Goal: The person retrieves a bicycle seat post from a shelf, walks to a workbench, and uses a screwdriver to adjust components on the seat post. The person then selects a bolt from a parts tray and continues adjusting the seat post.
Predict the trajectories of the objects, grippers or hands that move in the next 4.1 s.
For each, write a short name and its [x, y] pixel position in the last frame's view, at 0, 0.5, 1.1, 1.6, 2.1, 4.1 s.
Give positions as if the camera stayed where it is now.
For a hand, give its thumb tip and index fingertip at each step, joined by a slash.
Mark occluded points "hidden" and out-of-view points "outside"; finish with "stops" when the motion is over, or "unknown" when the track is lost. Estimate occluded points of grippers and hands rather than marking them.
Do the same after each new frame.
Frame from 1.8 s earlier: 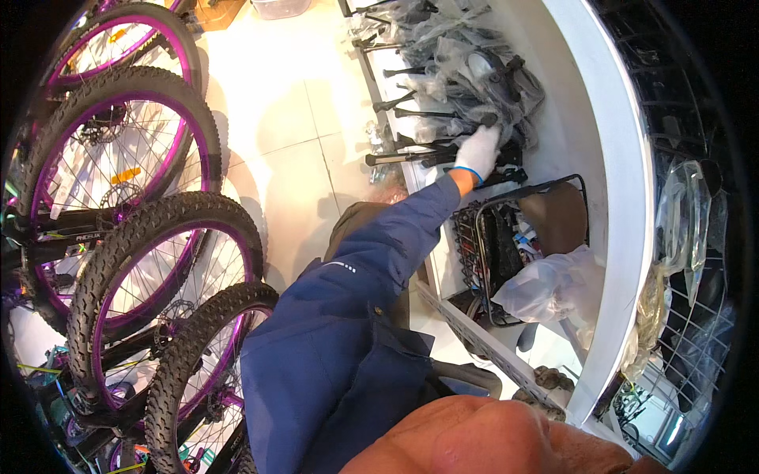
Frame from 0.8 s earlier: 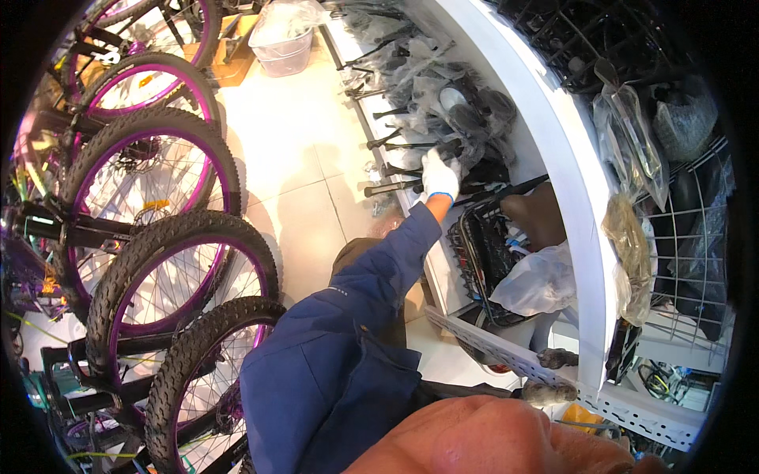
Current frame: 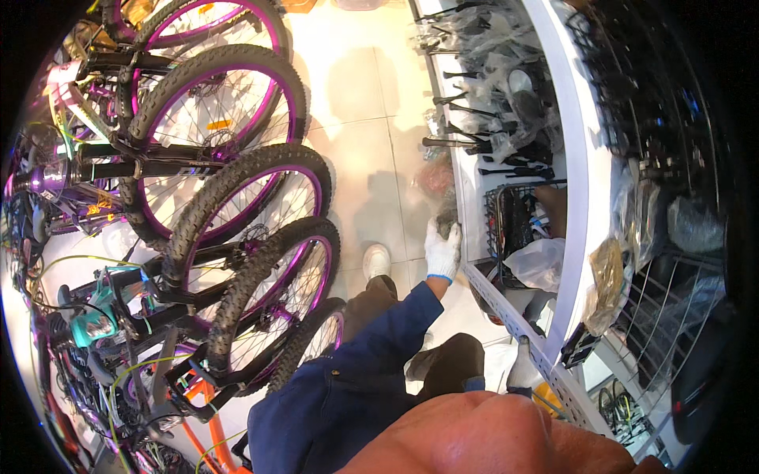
left hand: [456, 225]/[446, 213] [408, 218]/[399, 202] [454, 28]/[442, 19] [436, 31]/[428, 34] [434, 44]/[425, 48] [420, 46]/[415, 53]
right hand: [522, 341]/[532, 333] [485, 318]/[481, 326] [444, 106]/[451, 109] [455, 25]/[473, 34] outside outside/[442, 3]

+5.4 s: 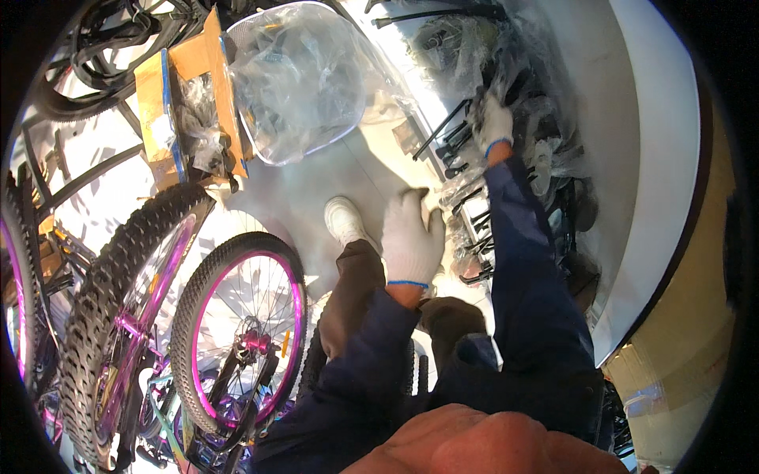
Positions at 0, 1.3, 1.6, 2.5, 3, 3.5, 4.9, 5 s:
clear plastic bag of wrapped kickstands: [522, 107] [522, 107] [518, 135] [512, 168] [512, 168] [508, 155] [534, 191] [534, 192]
left hand: [435, 209]/[423, 191] [525, 149]/[518, 125] [523, 159]/[516, 137] [531, 226]/[516, 214] [535, 260]/[525, 239] [532, 241]/[530, 226] [481, 169]/[486, 161] [481, 171]/[485, 162]
right hand: [486, 92]/[475, 96] [496, 230]/[508, 216] [511, 221]/[519, 204] [547, 269]/[551, 257] [545, 279]/[552, 269] [545, 169]/[551, 153] [567, 229]/[561, 210] [563, 234]/[559, 216]

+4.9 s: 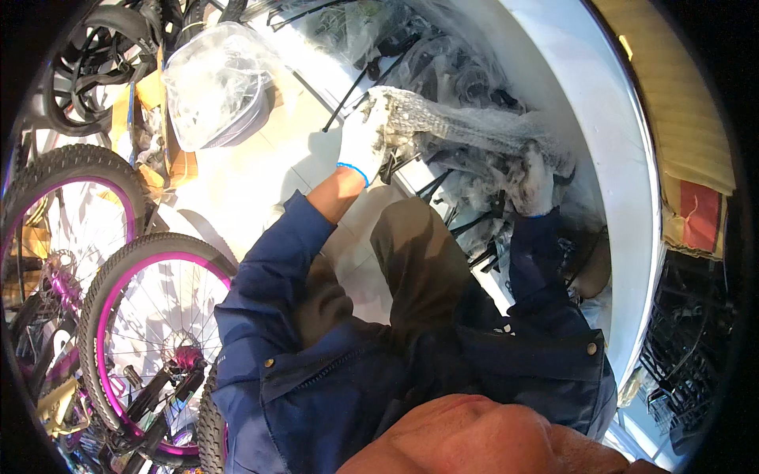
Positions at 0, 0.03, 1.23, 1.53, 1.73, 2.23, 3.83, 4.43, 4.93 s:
clear plastic bag of wrapped kickstands: [445, 95] [446, 98] [426, 94] [430, 87] [437, 89] [437, 90] [436, 90] [428, 91] [423, 84]
left hand: [382, 103]/[390, 98] [386, 107]/[393, 104] [393, 152]/[398, 141] [396, 139]/[397, 123] [404, 136]/[395, 120] [389, 135]/[394, 123] [381, 140]/[392, 124] [385, 141]/[391, 126] [382, 135]/[389, 113]
right hand: [527, 147]/[512, 133] [525, 155]/[512, 138] [477, 84]/[464, 65] [530, 115]/[536, 98] [551, 128]/[558, 122] [564, 144]/[565, 136] [562, 111]/[557, 99] [474, 95]/[468, 89] [475, 104]/[466, 98]

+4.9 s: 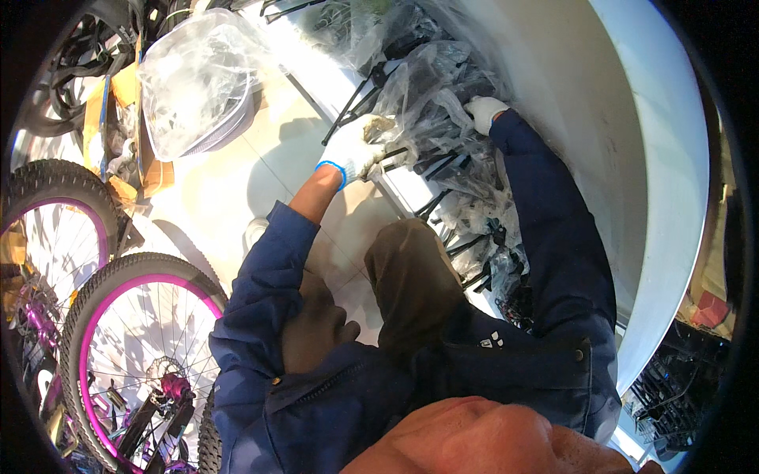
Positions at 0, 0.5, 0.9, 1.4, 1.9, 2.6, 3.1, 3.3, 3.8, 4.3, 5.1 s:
black kickstand with red label: hidden hidden hidden hidden hidden hidden [504, 78] [504, 78] [519, 117] [460, 127] [383, 113]
clear bubble wrap sleeve: hidden hidden hidden hidden hidden hidden hidden hidden [482, 78] [417, 80] [330, 98]
clear plastic bag of wrapped kickstands: [429, 95] [426, 95] [426, 92] [428, 93] [426, 93] [423, 95] [445, 103] [439, 105] [444, 98] [436, 114] hidden
left hand: [382, 149]/[391, 125] [366, 131]/[369, 113] [366, 128]/[370, 115] [360, 133]/[362, 111] [374, 148]/[381, 138] [371, 149]/[376, 138] [373, 144]/[381, 133] [374, 146]/[381, 133] [379, 140]/[384, 133] [378, 107]/[382, 82] [205, 120]/[212, 91]
right hand: [477, 117]/[468, 110] [473, 116]/[470, 109] [478, 116]/[478, 103] [489, 76]/[497, 54] [474, 74]/[477, 69] [468, 69]/[472, 67] [507, 78]/[513, 82] [517, 90]/[518, 83] [532, 145]/[533, 132] [483, 165]/[493, 141] [455, 130]/[421, 128]

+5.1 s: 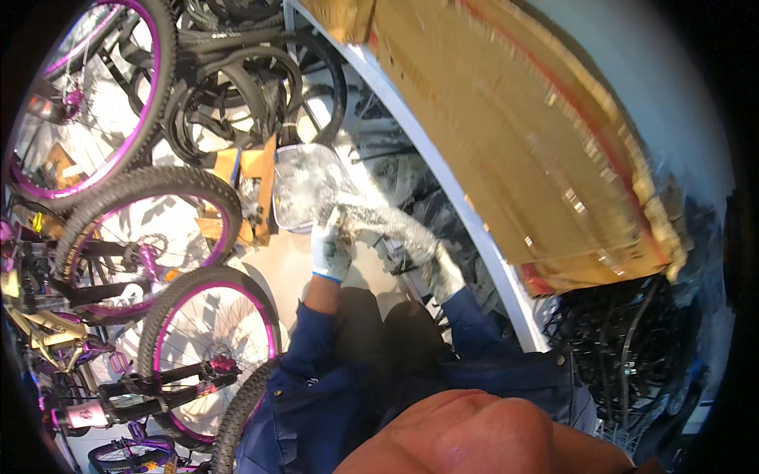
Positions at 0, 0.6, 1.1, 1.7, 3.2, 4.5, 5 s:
black kickstand with red label: [403, 231] [451, 272] [656, 378] [651, 436] outside [531, 462] [612, 465]
clear bubble wrap sleeve: [382, 222] [425, 250] [661, 323] [670, 370] outside outside [587, 473]
white plastic shopping bag: hidden hidden hidden hidden outside [552, 452] outside
left hand: [334, 217]/[333, 204] [349, 185]/[356, 174] [700, 207]/[679, 180] [697, 200]/[708, 242] outside outside outside/[586, 473]
right hand: [438, 242]/[423, 241] [472, 289]/[448, 296] [628, 418]/[610, 413] outside outside [527, 468]/[524, 467] [609, 471]/[606, 470]

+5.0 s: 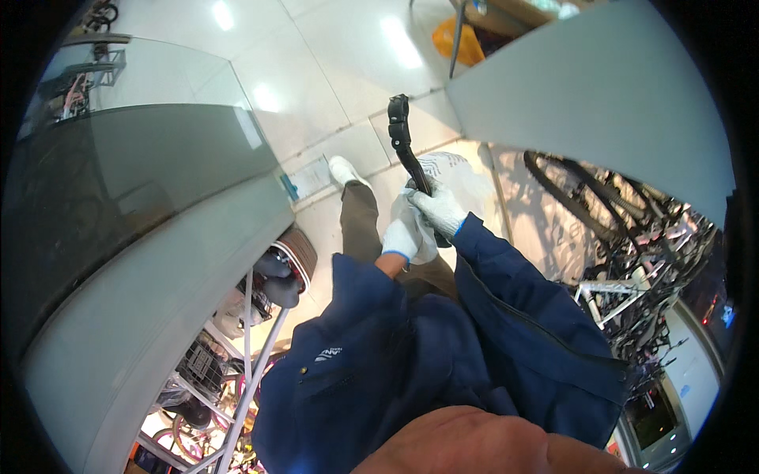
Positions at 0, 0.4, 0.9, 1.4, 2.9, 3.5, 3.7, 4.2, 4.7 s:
black kickstand with red label: [412, 166] outside hidden hidden hidden hidden hidden hidden hidden
white plastic shopping bag: [448, 190] [311, 33] outside hidden hidden hidden hidden hidden hidden
left hand: [414, 218]/[412, 208] [373, 64]/[366, 63] outside unknown
right hand: [412, 193]/[410, 191] [357, 29]/[359, 30] outside unknown

